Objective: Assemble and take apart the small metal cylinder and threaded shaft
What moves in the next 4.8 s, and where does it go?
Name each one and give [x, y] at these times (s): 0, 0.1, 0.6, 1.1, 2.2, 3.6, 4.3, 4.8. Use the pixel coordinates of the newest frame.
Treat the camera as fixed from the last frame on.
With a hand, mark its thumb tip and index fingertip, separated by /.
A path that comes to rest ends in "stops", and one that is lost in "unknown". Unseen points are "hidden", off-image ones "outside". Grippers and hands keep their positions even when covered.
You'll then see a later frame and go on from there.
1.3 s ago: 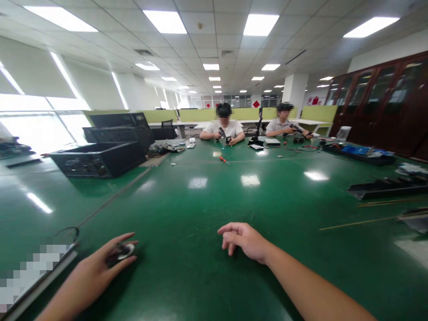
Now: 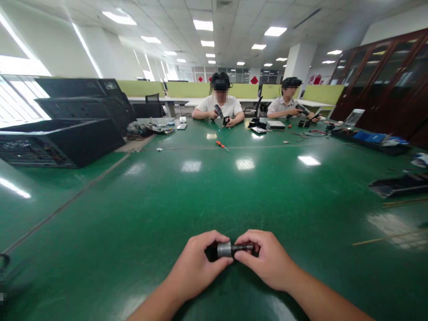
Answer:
metal cylinder with threaded shaft: [225, 250] [225, 247] [224, 248] [223, 244] [223, 244] [221, 244] stops
small metal coil spring: [242, 248] [242, 246] [243, 247] [241, 242] [241, 243] [243, 241] stops
left hand: [229, 258]/[230, 245] [229, 259]/[230, 246] [228, 258]/[229, 246] [226, 254]/[227, 239] [228, 251]/[229, 237] [227, 250]/[227, 236] [224, 249]/[224, 234] [224, 250]/[224, 234]
right hand: [237, 255]/[235, 252] [236, 254]/[235, 252] [238, 254]/[237, 252] [236, 249]/[235, 247] [236, 251]/[238, 246] [238, 248]/[241, 245] stops

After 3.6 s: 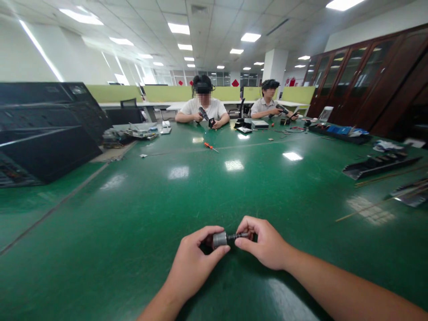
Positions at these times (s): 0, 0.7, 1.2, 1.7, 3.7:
metal cylinder with threaded shaft: [220, 240] [218, 239] [217, 239] [215, 239] outside
small metal coil spring: [241, 235] [242, 234] [242, 233] [242, 232] [236, 260]
left hand: [226, 246]/[225, 233] [223, 246]/[222, 232] [223, 247]/[221, 232] [222, 246]/[219, 231] [214, 298]/[207, 250]
right hand: [237, 243]/[239, 239] [237, 241]/[240, 239] [238, 240]/[241, 238] [239, 238]/[242, 236] [240, 269]/[233, 260]

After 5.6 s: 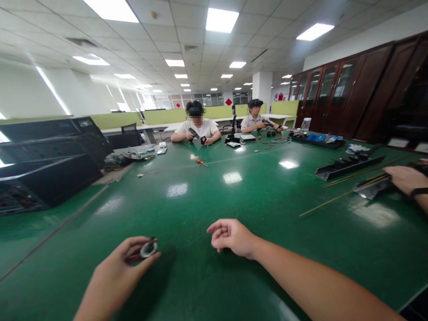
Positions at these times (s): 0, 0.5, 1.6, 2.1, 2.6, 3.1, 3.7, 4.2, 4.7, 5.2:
metal cylinder with threaded shaft: [148, 250] [203, 235] [199, 233] stops
left hand: [172, 245]/[164, 237] [211, 243]/[211, 227] [210, 241]/[206, 236] stops
right hand: [213, 246]/[209, 234] [222, 242]/[213, 226] [215, 241]/[212, 235] [214, 238]/[212, 235] [214, 239]/[213, 236] [215, 239]/[214, 236] stops

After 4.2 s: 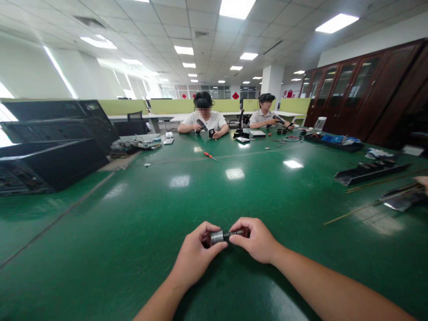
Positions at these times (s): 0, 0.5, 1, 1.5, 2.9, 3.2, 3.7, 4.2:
right hand: [231, 239]/[230, 236] [231, 239]/[231, 237] [232, 239]/[232, 237] [232, 238]/[233, 237] [232, 235]/[234, 237] [232, 235]/[235, 237] [233, 234]/[236, 237] [233, 231]/[236, 234]

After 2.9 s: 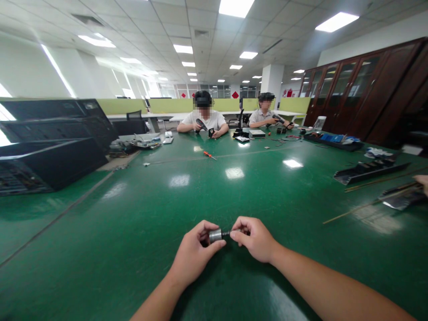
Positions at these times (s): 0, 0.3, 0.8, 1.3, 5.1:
metal cylinder with threaded shaft: [215, 235] [215, 235] [214, 235] [212, 234] outside
right hand: [231, 235]/[234, 236] [231, 234]/[234, 236] [232, 233]/[235, 236] [232, 230]/[236, 234] [226, 269]/[217, 269]

